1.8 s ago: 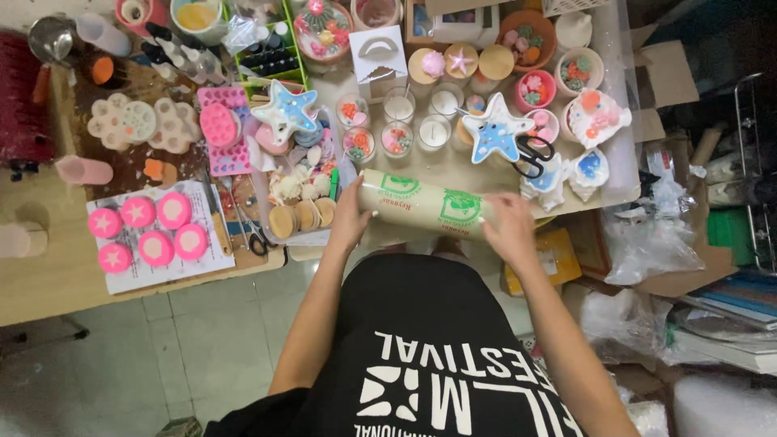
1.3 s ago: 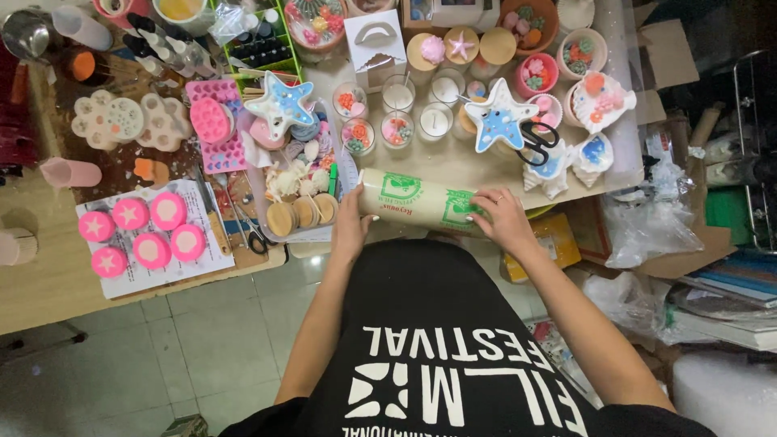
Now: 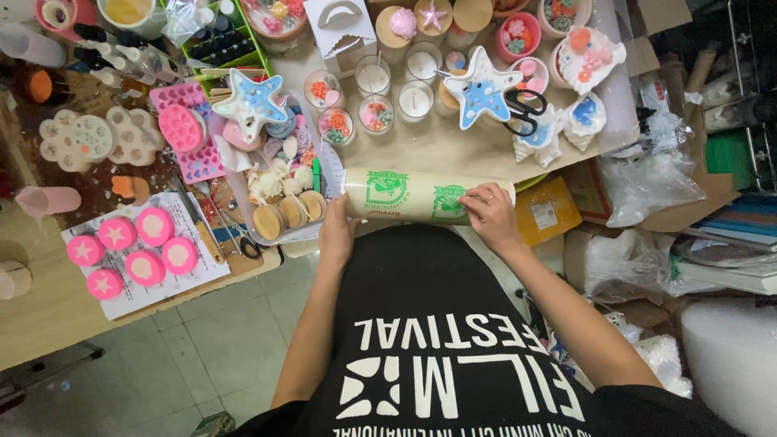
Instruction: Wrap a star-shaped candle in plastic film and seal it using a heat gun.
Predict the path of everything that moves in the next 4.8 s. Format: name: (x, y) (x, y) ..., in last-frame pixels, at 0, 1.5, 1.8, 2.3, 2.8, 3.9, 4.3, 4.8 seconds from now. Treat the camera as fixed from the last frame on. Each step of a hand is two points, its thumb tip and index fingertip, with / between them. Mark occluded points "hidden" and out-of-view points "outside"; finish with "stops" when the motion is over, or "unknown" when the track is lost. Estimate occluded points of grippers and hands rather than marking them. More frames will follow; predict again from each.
left hand: (359, 220)/(345, 194) (360, 216)/(344, 184) (359, 214)/(342, 181) (359, 210)/(345, 177) (363, 206)/(349, 173) (470, 190)/(467, 172) (456, 226)/(467, 171) (455, 232)/(468, 194)
right hand: (466, 206)/(461, 201) (446, 200)/(448, 201) (451, 191)/(454, 191) (460, 187)/(460, 180) (480, 198)/(473, 180) (513, 206)/(524, 188) (498, 221)/(504, 202) (498, 216)/(503, 199)

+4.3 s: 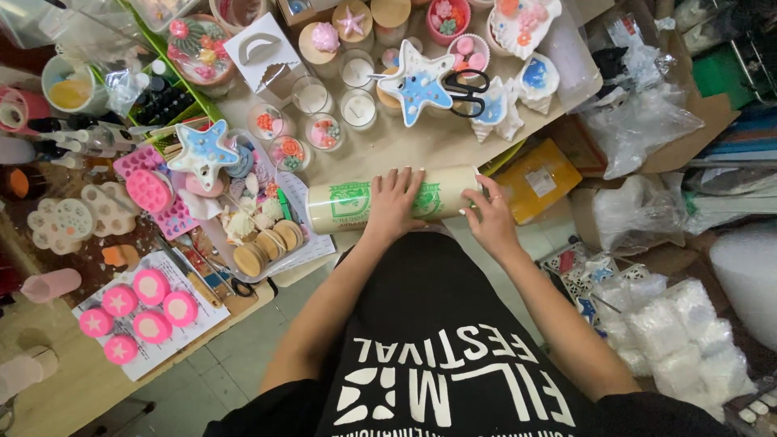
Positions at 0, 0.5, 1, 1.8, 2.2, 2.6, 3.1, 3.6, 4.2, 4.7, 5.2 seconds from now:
left hand: (423, 227)/(421, 170) (425, 232)/(427, 193) (425, 233)/(428, 200) (426, 230)/(428, 197) (425, 229)/(427, 196) (423, 229)/(424, 194) (423, 226)/(423, 193) (423, 227)/(423, 191) (421, 225)/(424, 186) stops
right hand: (462, 214)/(463, 194) (458, 210)/(458, 193) (453, 207)/(445, 199) (454, 204)/(445, 195) (445, 202)/(439, 195) (455, 202)/(453, 194) (451, 202)/(442, 197) (451, 202)/(441, 199) (444, 193)/(447, 190) (449, 198)/(448, 192) (443, 200)/(437, 196)

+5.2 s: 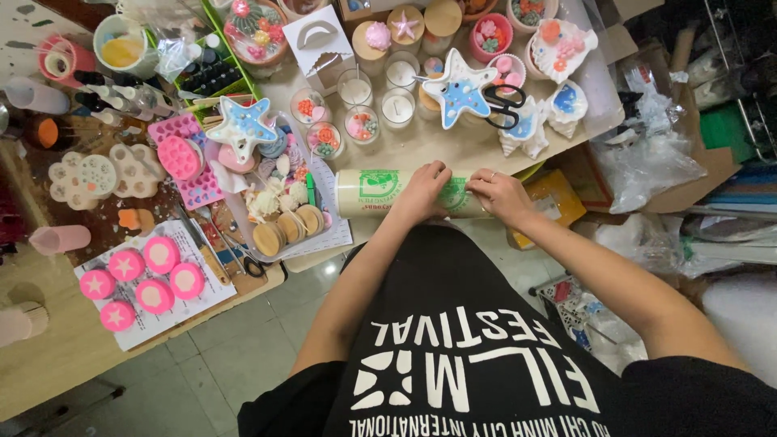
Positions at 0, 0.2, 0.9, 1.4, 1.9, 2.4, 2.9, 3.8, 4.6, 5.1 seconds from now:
right hand: (472, 194)/(467, 189) (475, 195)/(470, 188) (468, 192)/(472, 188) (472, 193)/(469, 188) (469, 193)/(471, 188) (479, 198)/(464, 183) (480, 204)/(481, 197) (479, 191)/(479, 187) (563, 173)/(565, 163) (462, 204)/(500, 164)

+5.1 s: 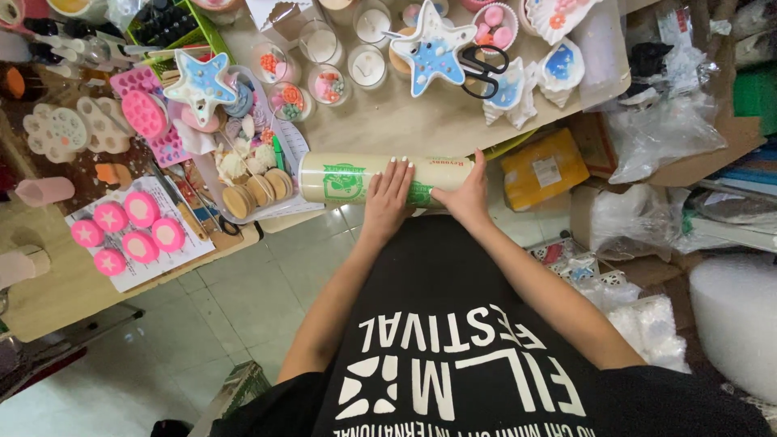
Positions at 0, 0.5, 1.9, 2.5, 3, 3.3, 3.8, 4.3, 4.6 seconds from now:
roll of plastic film with green print: (387, 180) (386, 184) (387, 195) (387, 187) (384, 184) (370, 179) (376, 169) (374, 162) (380, 155)
small scrap of clear plastic film: hidden hidden hidden hidden hidden hidden hidden (679, 109) outside
left hand: (411, 212)/(410, 165) (411, 218)/(409, 165) (409, 219)/(407, 187) (407, 220)/(407, 169) (403, 204)/(404, 172) (400, 207)/(395, 161) (399, 196)/(391, 143) (402, 185)/(407, 141) (407, 177)/(411, 134)
right hand: (434, 189)/(480, 147) (443, 207)/(467, 159) (422, 185)/(426, 185) (424, 164)/(428, 159) (411, 181)/(415, 173) (429, 196)/(429, 168) (486, 156)/(483, 152) (683, 122)/(683, 110) outside

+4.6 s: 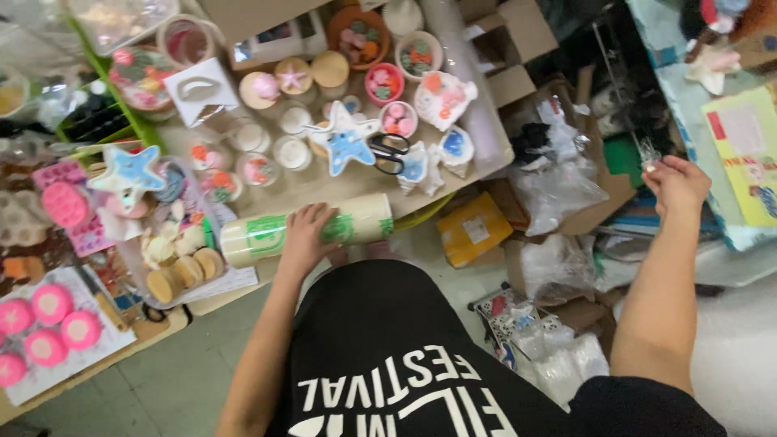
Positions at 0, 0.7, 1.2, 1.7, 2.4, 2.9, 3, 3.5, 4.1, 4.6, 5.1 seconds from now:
right hand: (652, 166)/(663, 155) (725, 179)/(774, 159) (461, 207)/(462, 200) (392, 213)/(389, 207) (398, 213)/(395, 207) (391, 218)/(380, 210) (390, 217)/(380, 212) (387, 219)/(382, 207) (391, 211)/(390, 207) (389, 218)/(384, 205) (393, 214)/(395, 206)

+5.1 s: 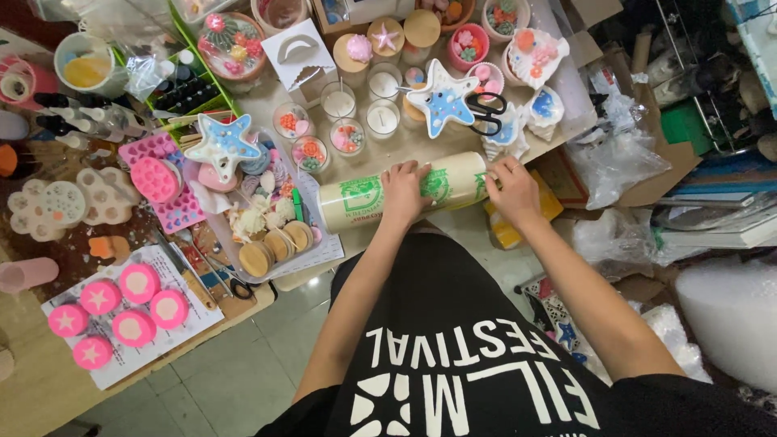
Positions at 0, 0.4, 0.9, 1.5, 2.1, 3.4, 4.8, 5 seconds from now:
roll of plastic film with green print: (404, 192) (403, 192) (401, 195) (399, 194) (407, 199) (405, 209) stops
left hand: (429, 204)/(428, 165) (429, 204)/(429, 165) (428, 205)/(426, 167) (327, 217)/(309, 202) (324, 203)/(309, 196) (354, 218)/(351, 210) (336, 233)/(335, 228) (337, 231)/(338, 225)
right hand: (486, 178)/(489, 170) (484, 174)/(485, 173) (475, 190)/(480, 188) (452, 213)/(462, 187) (463, 179)/(461, 179) (482, 192)/(482, 191) (486, 205)/(485, 204) (488, 206)/(486, 205)

